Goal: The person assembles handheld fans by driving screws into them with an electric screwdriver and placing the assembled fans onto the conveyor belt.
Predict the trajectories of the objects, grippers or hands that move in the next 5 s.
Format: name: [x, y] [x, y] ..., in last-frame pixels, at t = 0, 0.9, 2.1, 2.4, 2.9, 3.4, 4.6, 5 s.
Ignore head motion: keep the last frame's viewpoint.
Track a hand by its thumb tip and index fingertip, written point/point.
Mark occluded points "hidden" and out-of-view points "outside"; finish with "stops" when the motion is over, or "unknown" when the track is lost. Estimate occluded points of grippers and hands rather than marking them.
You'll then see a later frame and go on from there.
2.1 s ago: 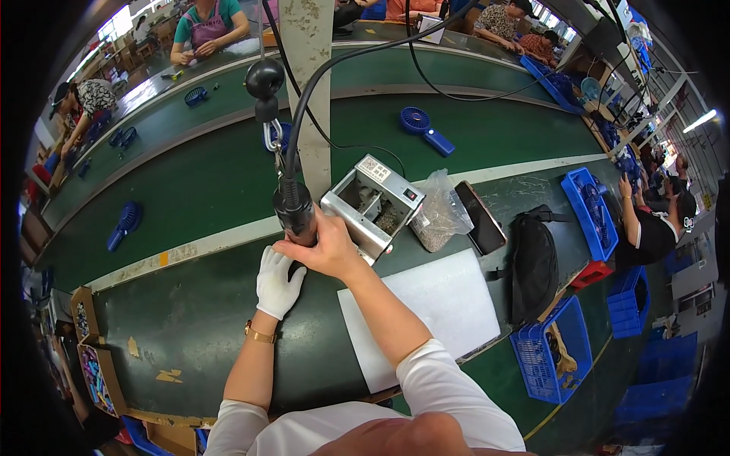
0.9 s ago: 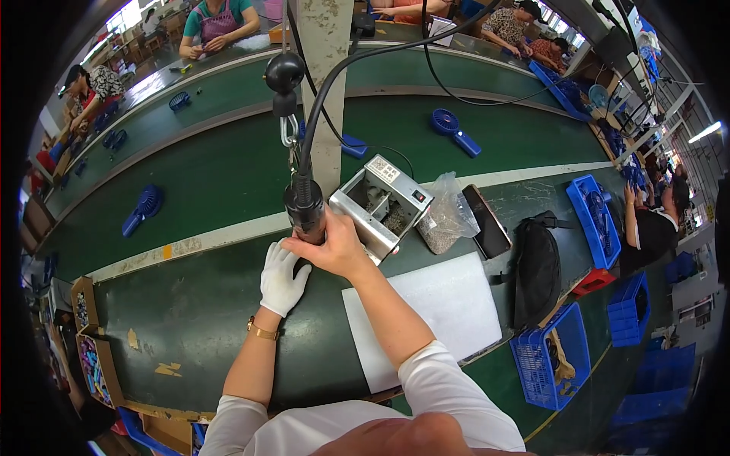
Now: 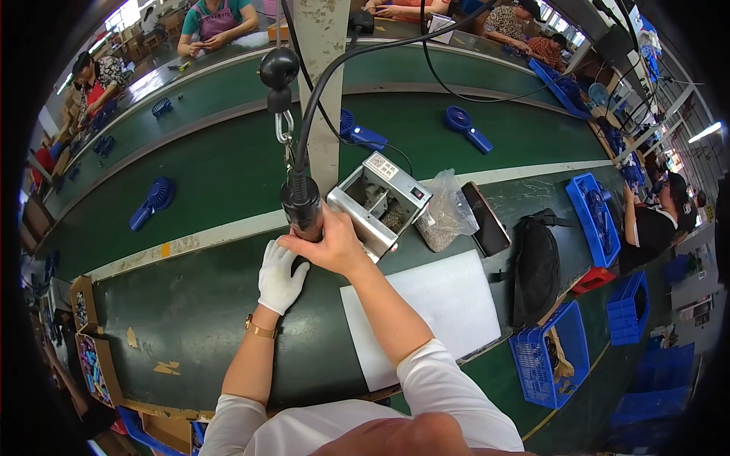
black electric screwdriver: [302, 206] [301, 207] [306, 207] [304, 208] [303, 208] [301, 206] [372, 200] [346, 202]
blue handheld fan: [154, 201] [154, 201] [154, 201] [154, 201] [154, 201] [154, 201] [268, 274] [269, 281]
left hand: [304, 265]/[300, 245] [304, 265]/[301, 246] [305, 266]/[301, 247] [304, 265]/[299, 247] [305, 265]/[300, 246] [305, 266]/[301, 247] [300, 279]/[296, 275] [312, 282]/[310, 275]
right hand: [281, 246]/[302, 204] [280, 246]/[301, 206] [283, 244]/[300, 211] [282, 245]/[300, 213] [281, 245]/[302, 209] [284, 243]/[301, 213] [329, 214]/[351, 173] [311, 220]/[321, 196]

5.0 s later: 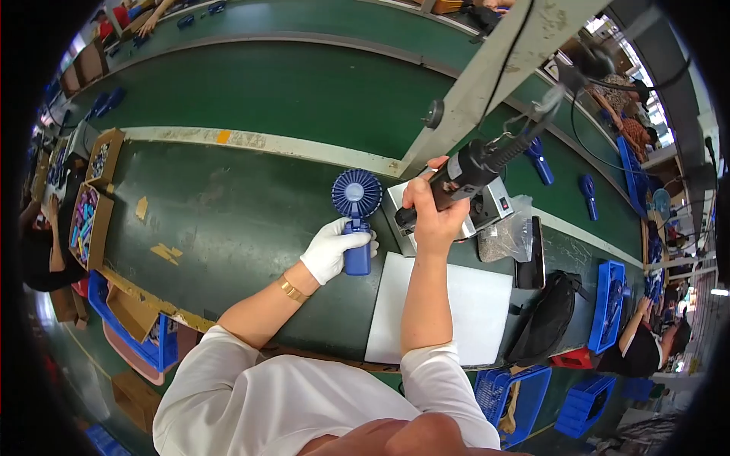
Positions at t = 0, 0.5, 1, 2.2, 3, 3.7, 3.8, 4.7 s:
black electric screwdriver: [454, 180] [435, 185] [430, 187] [408, 162] [432, 189] [381, 173] [380, 171] [422, 179]
blue handheld fan: [357, 217] [353, 216] [355, 217] [363, 226] [359, 215] [344, 246] [344, 243] [363, 215]
left hand: [367, 235]/[365, 226] [368, 235]/[367, 228] [367, 235]/[366, 229] [362, 244]/[364, 225] [378, 253]/[370, 243] [363, 246]/[360, 230] [362, 243]/[359, 230] [380, 249]/[375, 238]
right hand: [414, 179]/[431, 162] [406, 188]/[414, 162] [395, 189]/[408, 164] [385, 179]/[423, 158] [394, 187]/[403, 166] [346, 191]/[369, 167] [346, 189]/[366, 167] [379, 188]/[392, 162]

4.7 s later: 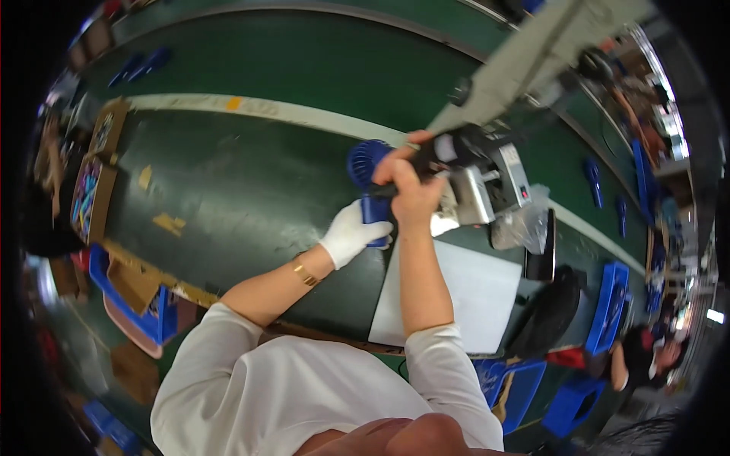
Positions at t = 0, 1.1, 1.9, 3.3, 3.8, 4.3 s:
black electric screwdriver: [439, 155] [468, 178] [478, 162] [452, 163] [449, 161] [441, 157]
blue handheld fan: [373, 189] [378, 183] [380, 62] stops
left hand: [389, 225]/[384, 213] [388, 219]/[381, 202] [385, 185]/[390, 167] [375, 186]/[379, 167] stops
right hand: [394, 162]/[408, 135] [420, 167]/[445, 144] [441, 163]/[461, 135] [411, 165]/[430, 142] [409, 163]/[429, 143] [398, 164]/[420, 139]

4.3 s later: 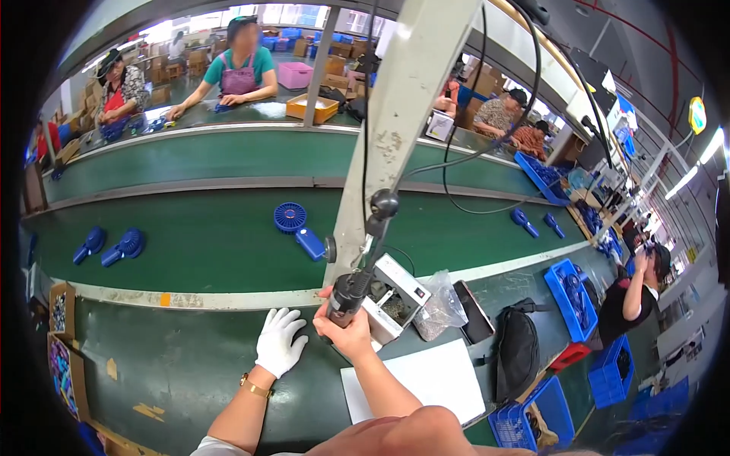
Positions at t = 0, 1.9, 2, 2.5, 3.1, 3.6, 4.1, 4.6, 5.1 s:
black electric screwdriver: [344, 301] [353, 303] [355, 304] [354, 303] [319, 302] [318, 302] [315, 302] [315, 301] [309, 301]
left hand: [305, 339]/[303, 323] [297, 332]/[299, 326] [300, 331]/[302, 326] [301, 332]/[302, 327] [288, 333]/[291, 326] [294, 337]/[294, 327] [318, 354]/[314, 345] [303, 342]/[300, 332] [170, 258]/[159, 243]
right hand: [313, 321]/[323, 294] [309, 326]/[318, 299] [314, 325]/[324, 297] [316, 323]/[328, 296] [298, 328]/[311, 296] stops

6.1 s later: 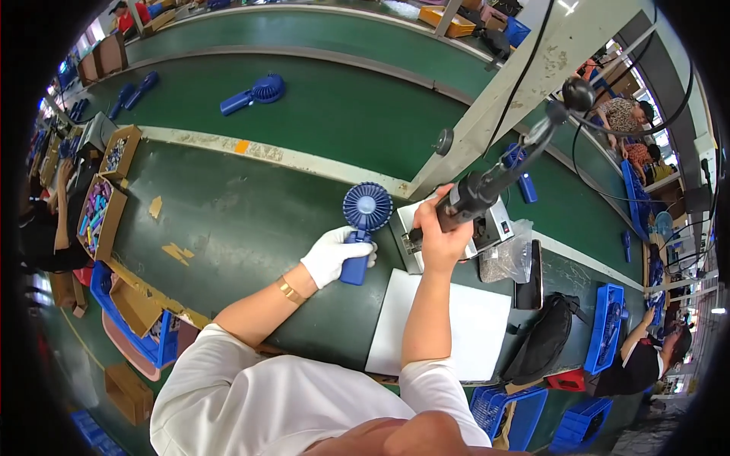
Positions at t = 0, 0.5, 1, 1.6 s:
black electric screwdriver: [459, 206] [443, 206] [386, 222] [462, 209]
left hand: [368, 246]/[368, 239] [375, 251]/[374, 244] [371, 250]/[373, 238] [380, 265]/[376, 247]
right hand: [423, 207]/[442, 191] [412, 209]/[420, 186] [344, 236]/[365, 206] [424, 205]/[443, 191]

